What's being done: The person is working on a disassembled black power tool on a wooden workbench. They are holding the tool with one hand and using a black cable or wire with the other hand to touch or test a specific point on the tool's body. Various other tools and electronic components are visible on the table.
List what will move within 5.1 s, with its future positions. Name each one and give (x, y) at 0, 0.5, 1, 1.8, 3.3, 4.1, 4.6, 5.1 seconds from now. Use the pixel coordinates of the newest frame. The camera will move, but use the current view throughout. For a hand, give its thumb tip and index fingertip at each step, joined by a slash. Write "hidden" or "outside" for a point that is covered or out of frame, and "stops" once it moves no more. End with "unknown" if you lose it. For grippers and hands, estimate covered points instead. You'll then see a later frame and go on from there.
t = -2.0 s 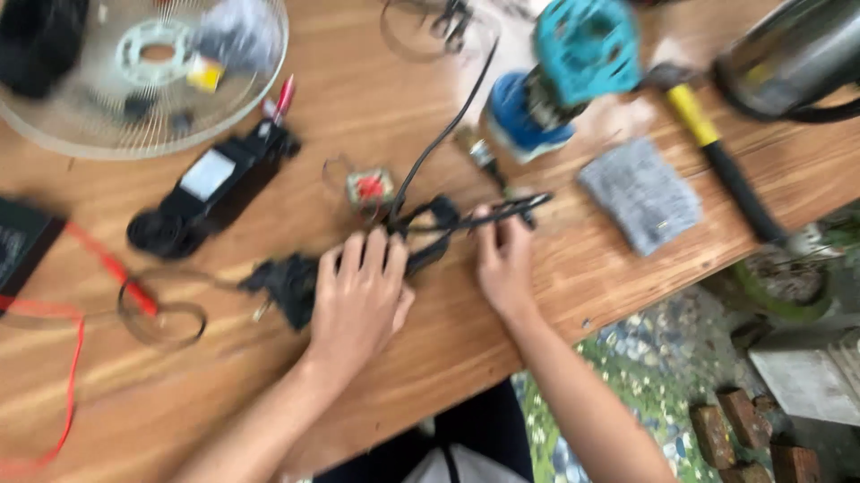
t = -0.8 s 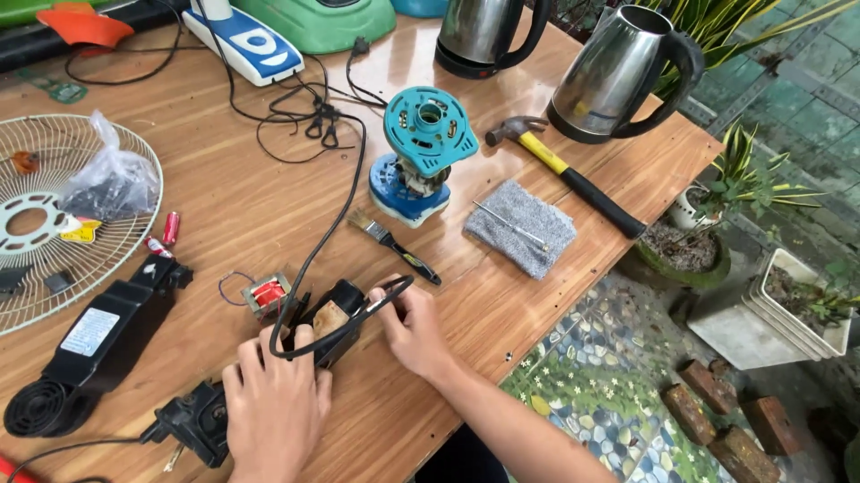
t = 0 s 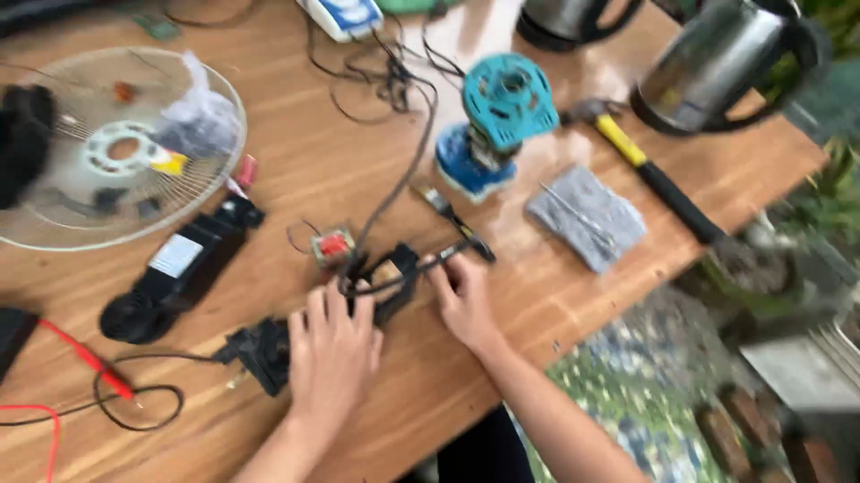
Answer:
left hand: (373, 336)/(361, 302) (364, 322)/(363, 290) (373, 352)/(363, 288) (460, 401)/(423, 404) (468, 399)/(425, 395) (474, 418)/(427, 400) stops

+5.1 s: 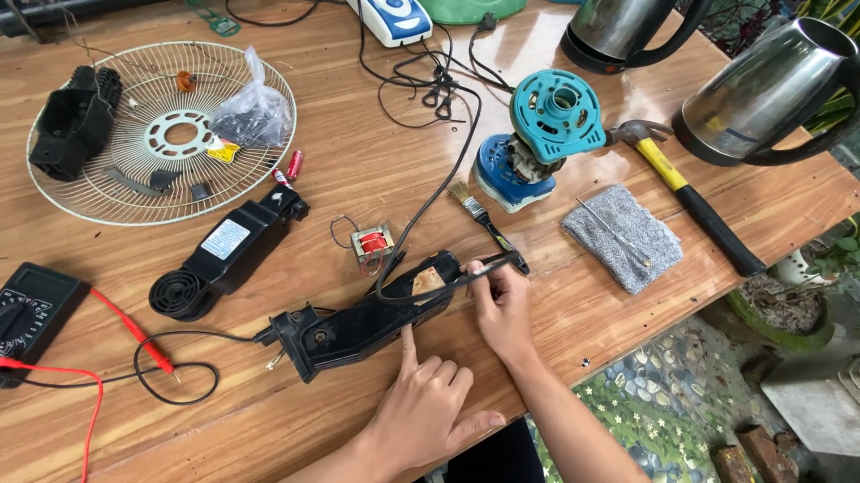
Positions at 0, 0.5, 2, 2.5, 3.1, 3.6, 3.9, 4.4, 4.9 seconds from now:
black power cable: (384, 270) (391, 269) (398, 267) (399, 269) (397, 275) (395, 280) (376, 286) (393, 282) (386, 286)

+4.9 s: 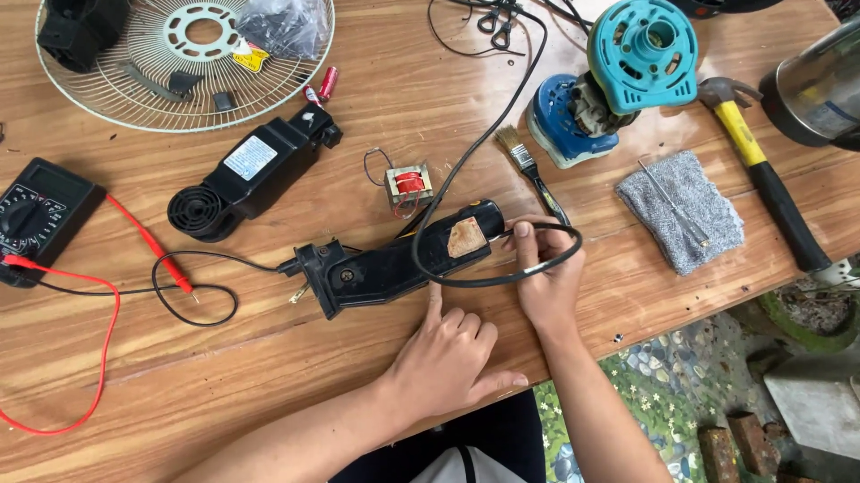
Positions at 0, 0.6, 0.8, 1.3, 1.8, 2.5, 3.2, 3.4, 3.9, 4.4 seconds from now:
black power cable: (419, 232) (412, 232) (412, 231) (436, 230) (420, 228) (449, 223) (415, 233) (414, 236) (421, 234) (411, 240)
left hand: (528, 382)/(476, 348) (527, 382)/(475, 348) (526, 381)/(475, 347) (526, 382)/(472, 350) (526, 382)/(474, 346) (528, 377)/(474, 348) (528, 375)/(474, 345) (528, 375)/(475, 346) (542, 402)/(484, 381) (478, 304)/(475, 243)
right hand: (519, 222)/(506, 231) (513, 224)/(499, 230) (513, 226)/(497, 230) (527, 222)/(514, 224) (505, 229)/(492, 240) (533, 218)/(518, 223) (512, 225)/(500, 245) (510, 227)/(500, 237) (509, 227)/(505, 229) (503, 231)/(502, 235)

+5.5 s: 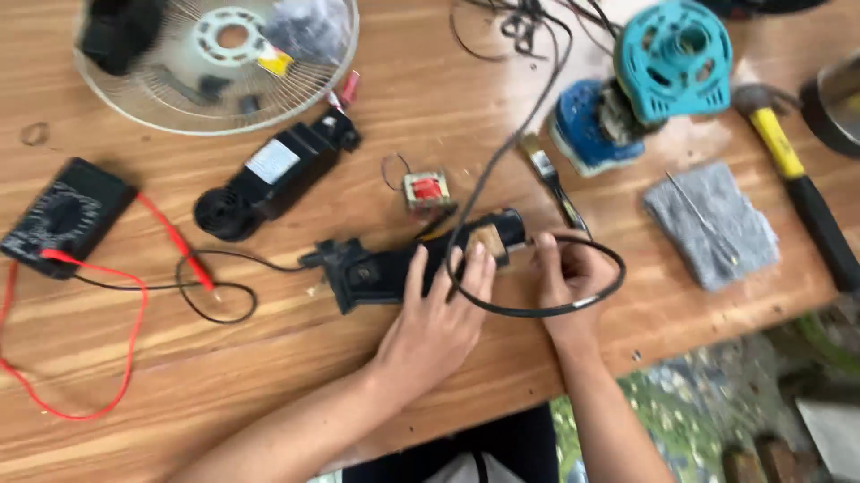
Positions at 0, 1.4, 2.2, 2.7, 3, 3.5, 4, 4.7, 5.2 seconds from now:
black power cable: (456, 235) (471, 215) (469, 226) (468, 226) (466, 226) (465, 223) (467, 216) (445, 229) (440, 241)
left hand: (477, 309)/(491, 261) (445, 277)/(496, 234) (450, 281)/(495, 241) (455, 277)/(495, 243) (454, 279)/(494, 243) (452, 286)/(493, 243) (446, 292)/(493, 240) (457, 283)/(494, 244) (458, 277)/(489, 245)
right hand: (544, 225)/(536, 253) (543, 230)/(531, 249) (529, 233)/(517, 236) (519, 242)/(512, 235) (521, 247)/(516, 244) (531, 236)/(521, 239) (532, 240)/(529, 237) (523, 237)/(512, 237) (520, 238)/(509, 239)

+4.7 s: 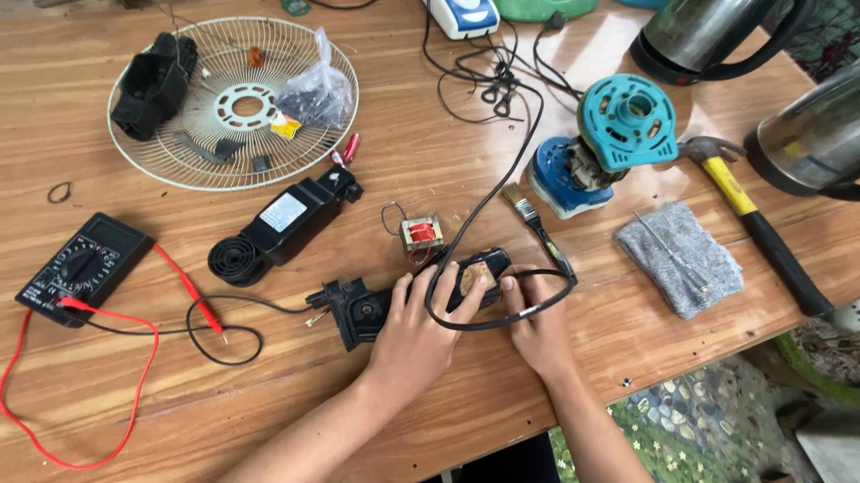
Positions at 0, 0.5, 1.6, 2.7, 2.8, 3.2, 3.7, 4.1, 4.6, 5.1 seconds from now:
left hand: (451, 319)/(483, 281) (452, 314)/(479, 282) (456, 315)/(483, 281) (442, 341)/(478, 283) (436, 343)/(479, 283) (428, 338)/(479, 284) (431, 339)/(478, 281) (436, 341)/(480, 282) (435, 340)/(480, 281) (443, 334)/(479, 284)
right hand: (509, 274)/(500, 274) (507, 275)/(497, 276) (517, 276)/(518, 293) (506, 279)/(507, 293) (509, 280)/(507, 294) (508, 280)/(508, 295) (527, 272)/(524, 273) (521, 270)/(514, 271) stops

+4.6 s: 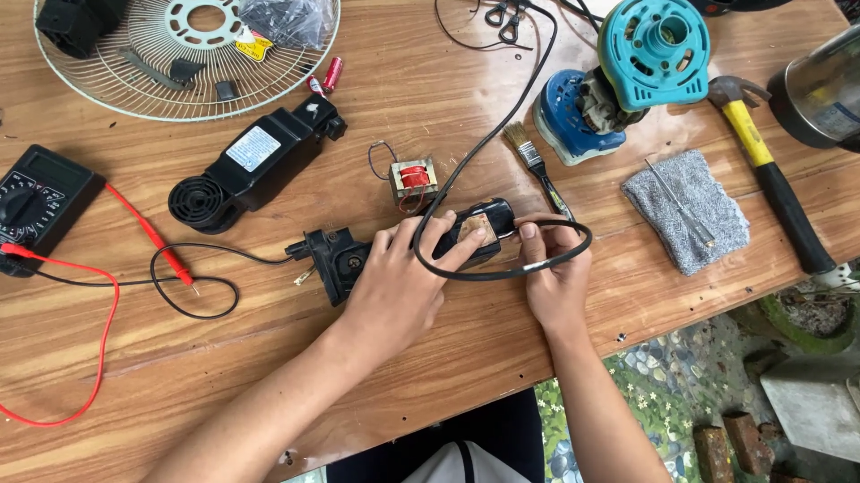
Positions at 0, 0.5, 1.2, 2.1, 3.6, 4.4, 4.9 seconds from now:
left hand: (429, 294)/(480, 233) (437, 288)/(479, 236) (449, 280)/(478, 237) (444, 275)/(473, 230) (431, 303)/(476, 229) (432, 295)/(477, 226) (429, 295)/(478, 226)

